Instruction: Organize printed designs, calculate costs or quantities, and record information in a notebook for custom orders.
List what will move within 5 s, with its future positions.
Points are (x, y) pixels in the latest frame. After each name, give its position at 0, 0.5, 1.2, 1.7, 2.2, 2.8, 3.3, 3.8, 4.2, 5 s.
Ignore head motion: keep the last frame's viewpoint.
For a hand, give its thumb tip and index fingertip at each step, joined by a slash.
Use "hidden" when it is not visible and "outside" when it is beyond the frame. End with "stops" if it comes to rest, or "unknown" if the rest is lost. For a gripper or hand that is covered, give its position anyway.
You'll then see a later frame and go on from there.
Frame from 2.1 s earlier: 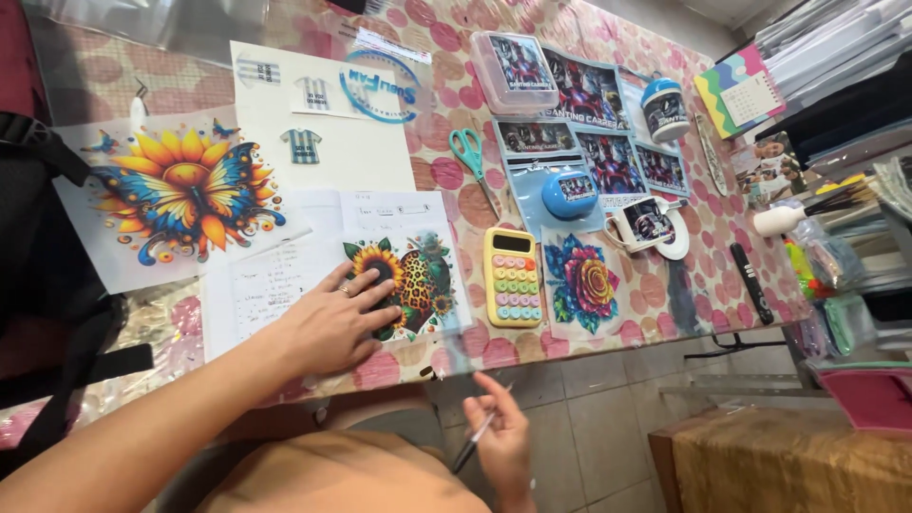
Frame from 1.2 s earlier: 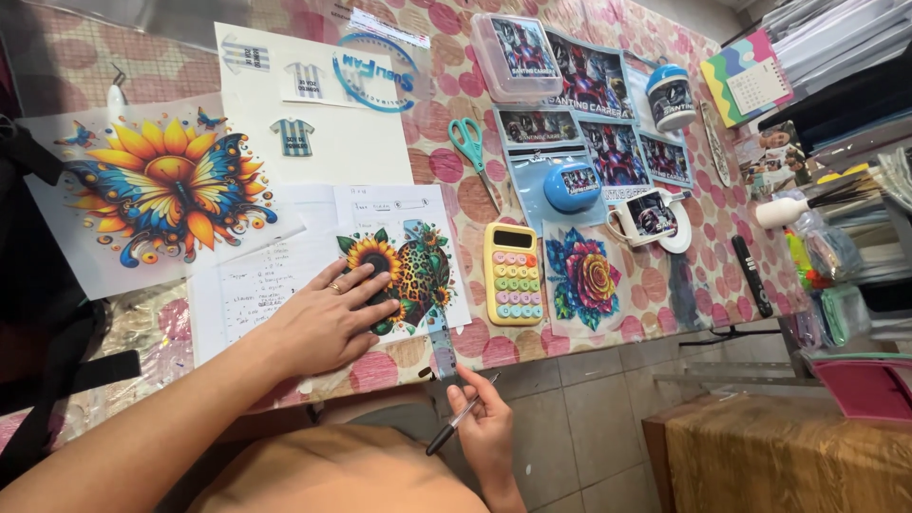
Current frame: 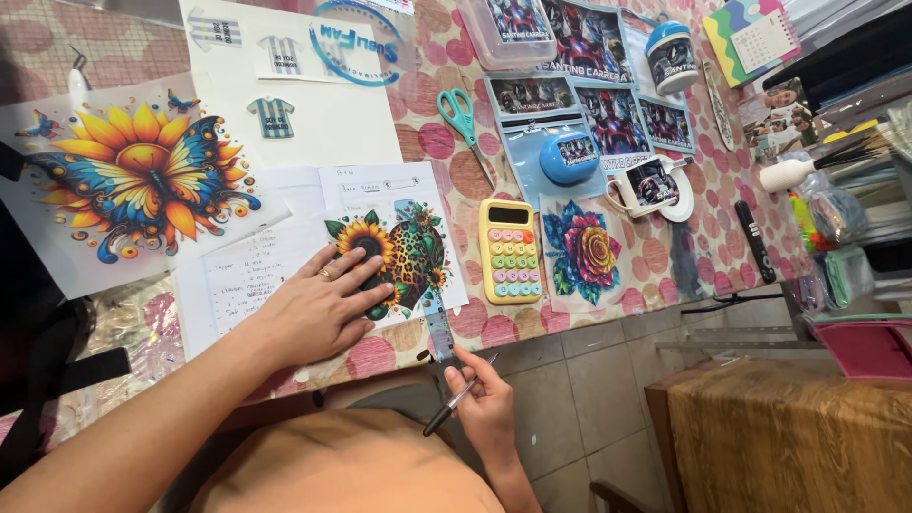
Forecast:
sunflower and leopard heart print: (388, 259) (389, 267) (339, 307) stops
clear blue ruler: (430, 299) (446, 274) (399, 341) (384, 317) (388, 312) (380, 312) stops
black ballpoint pen: (459, 396) (472, 404) (471, 374) (473, 345) (473, 346) (468, 341) (467, 336) stops
left hand: (370, 323)/(391, 288) (357, 320)/(385, 298) (283, 383)/(293, 360) (274, 364)/(281, 321) stops
right hand: (450, 373)/(454, 347) (470, 370)/(483, 335) (450, 375)/(446, 339) (458, 342)/(451, 317) (460, 339)/(451, 312) (460, 335)/(448, 311) (461, 331)/(445, 308) (467, 328)/(444, 308) (459, 332)/(444, 307) (458, 331)/(444, 307)

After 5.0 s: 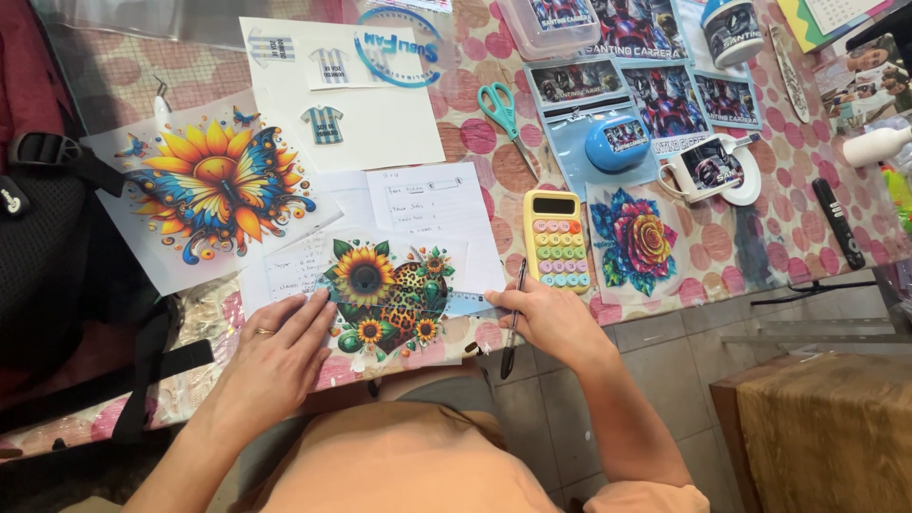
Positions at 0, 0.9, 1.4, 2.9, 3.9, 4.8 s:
sunflower and leopard heart print: (388, 298) (387, 297) (383, 299) (377, 308) (377, 308) (367, 327)
clear blue ruler: (426, 302) (427, 302) (460, 238) (495, 205) stops
black ballpoint pen: (513, 321) (512, 322) (516, 329) (465, 168) (470, 169) (465, 200)
left hand: (328, 348)/(334, 306) (326, 350)/(332, 306) (330, 357)/(327, 314) (348, 393)/(338, 330) (345, 392)/(337, 333) (308, 378)/(323, 362)
right hand: (502, 320)/(488, 296) (503, 319)/(487, 295) (505, 317)/(505, 287) (419, 166)/(422, 171) (428, 167)/(429, 172) (418, 170)/(413, 160)

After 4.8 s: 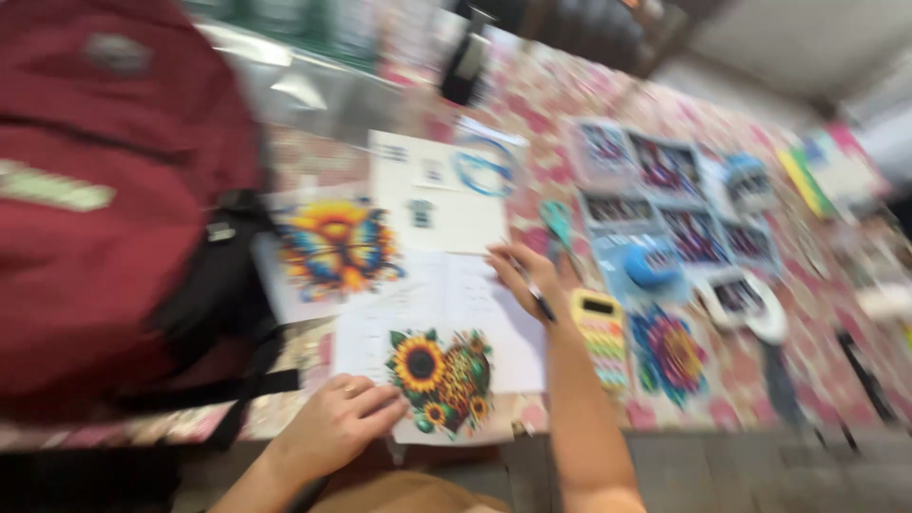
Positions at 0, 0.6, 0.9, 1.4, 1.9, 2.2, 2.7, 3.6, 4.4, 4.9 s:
sunflower and leopard heart print: (439, 382) (114, 270) (7, 191) (15, 202) (66, 205) stops
butterfly and sunflower print: (336, 248) (336, 248) (336, 248) (336, 248) (336, 248) (340, 247) (424, 313) (386, 309) (360, 299) (360, 299)
multicolored rose print: (670, 353) (670, 353) (670, 353) (670, 353) (670, 353) (670, 353) (670, 353) (657, 275) (450, 338) (394, 320)
clear blue ruler: (560, 296) (560, 296) (560, 296) (560, 296) (560, 296) (560, 296) (560, 296) (560, 296) (560, 296) (509, 310)
black ballpoint pen: (532, 289) (526, 287) (523, 293) (519, 291) (588, 314) (667, 357) (662, 379) (726, 370) (554, 465) (569, 497)
left hand: (387, 417)/(402, 405) outside outside outside (230, 296)/(263, 257) (305, 304)/(327, 283) (340, 354)/(370, 347) (333, 377)/(326, 339) (396, 406)/(422, 385) (350, 401)/(379, 375)
right hand: (497, 259)/(492, 251) (496, 258)/(495, 248) (493, 264)/(490, 254) (490, 265)/(487, 255) (572, 249)/(574, 242) (664, 282)/(662, 274) (658, 337)/(670, 331) (755, 324)/(756, 310) (536, 445)/(557, 413) (561, 453)/(567, 448)

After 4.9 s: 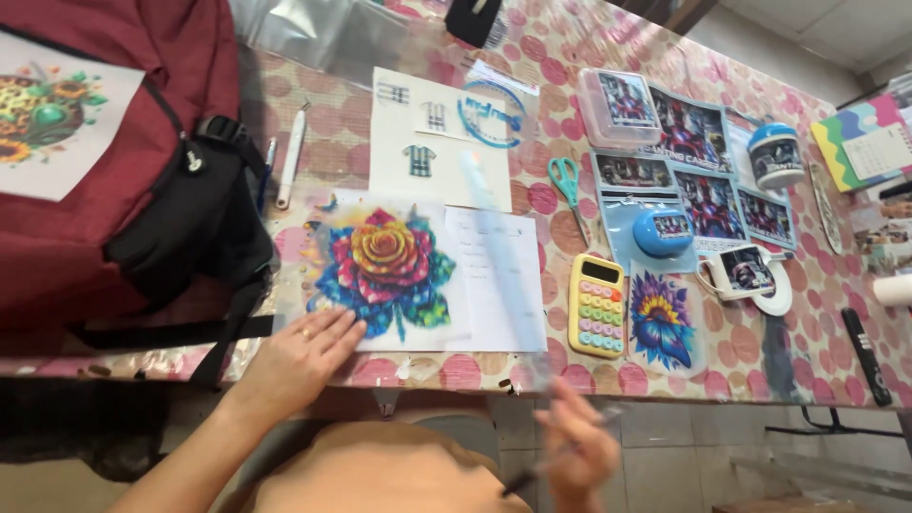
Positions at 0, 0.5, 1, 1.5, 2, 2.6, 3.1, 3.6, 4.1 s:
multicolored rose print: (382, 271) (374, 256) (379, 255) (378, 256) (378, 255) (375, 257) (365, 263) (376, 284) (377, 286)
clear blue ruler: (503, 268) (417, 304) (401, 314) (403, 318) (401, 318) (423, 296) (484, 239) (429, 276) (428, 296)
black ballpoint pen: (549, 459) (492, 434) (472, 432) (474, 427) (474, 427) (510, 435) (627, 336) (570, 293) (557, 309)
left hand: (333, 350)/(363, 327) (357, 298)/(373, 270) (359, 273)/(351, 236) (357, 275)/(351, 234) (357, 274)/(350, 234) (352, 279)/(352, 228) (387, 348)/(389, 317) (342, 372)/(349, 356) (332, 376)/(350, 352)
right hand: (545, 415)/(551, 411) (466, 415)/(476, 399) (444, 416)/(452, 399) (445, 411)/(454, 397) (446, 413)/(455, 398) (489, 395)/(506, 378) (610, 284)/(620, 284) (544, 263)/(550, 259) (533, 284)/(540, 280)

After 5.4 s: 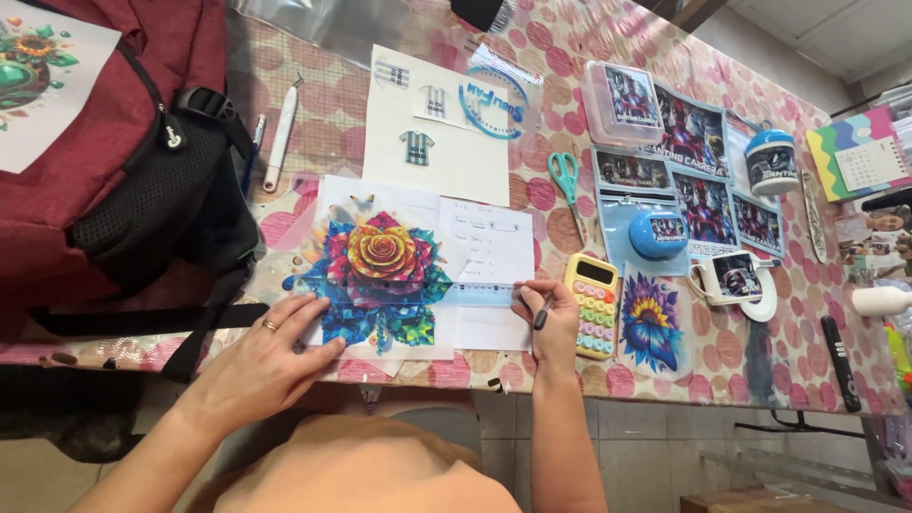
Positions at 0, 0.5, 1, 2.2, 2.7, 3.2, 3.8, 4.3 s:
clear blue ruler: (425, 292) (425, 290) (699, 287) (625, 277) stops
black ballpoint pen: (543, 311) (543, 314) (693, 399) (574, 274) (505, 217) (508, 215) stops
left hand: (322, 368)/(339, 343) (327, 367)/(339, 345) (332, 365)/(342, 340) (345, 356)/(346, 328) stops
right hand: (524, 286)/(527, 287) (525, 284)/(527, 279) (696, 363)/(700, 376) (537, 228)/(524, 226) (467, 210)/(469, 214) (471, 209)/(472, 216) (477, 211)/(477, 217) (482, 211)/(483, 217)

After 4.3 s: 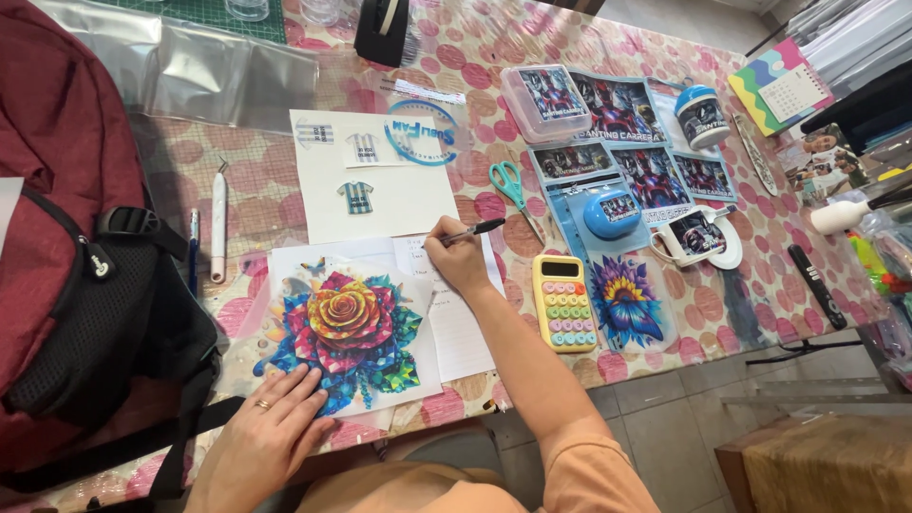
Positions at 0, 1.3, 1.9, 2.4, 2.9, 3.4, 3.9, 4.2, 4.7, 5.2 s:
sunflower and leopard heart print: (7, 204) (7, 204) (7, 204) (7, 204) (7, 204) (7, 204) outside (184, 147) (378, 135) (329, 73)
multicolored rose print: (343, 332) (332, 338) (364, 302) (400, 374) (362, 403) outside hidden hidden outside outside
black ballpoint pen: (467, 234) (555, 202) (555, 202) (555, 202) hidden hidden hidden hidden hidden hidden
left hand: (331, 426)/(326, 397) (293, 404)/(318, 391) (331, 383)/(347, 361) (311, 423)/(281, 406) (335, 504)/(268, 474) outside unknown
right hand: (434, 242)/(436, 248) (659, 289)/(664, 284) (490, 268)/(472, 316) (484, 369)/(472, 349) (464, 367)/(460, 359) (261, 496)/(212, 472) outside (274, 145)/(267, 114) (393, 92)/(385, 69) (357, 50)/(347, 29)

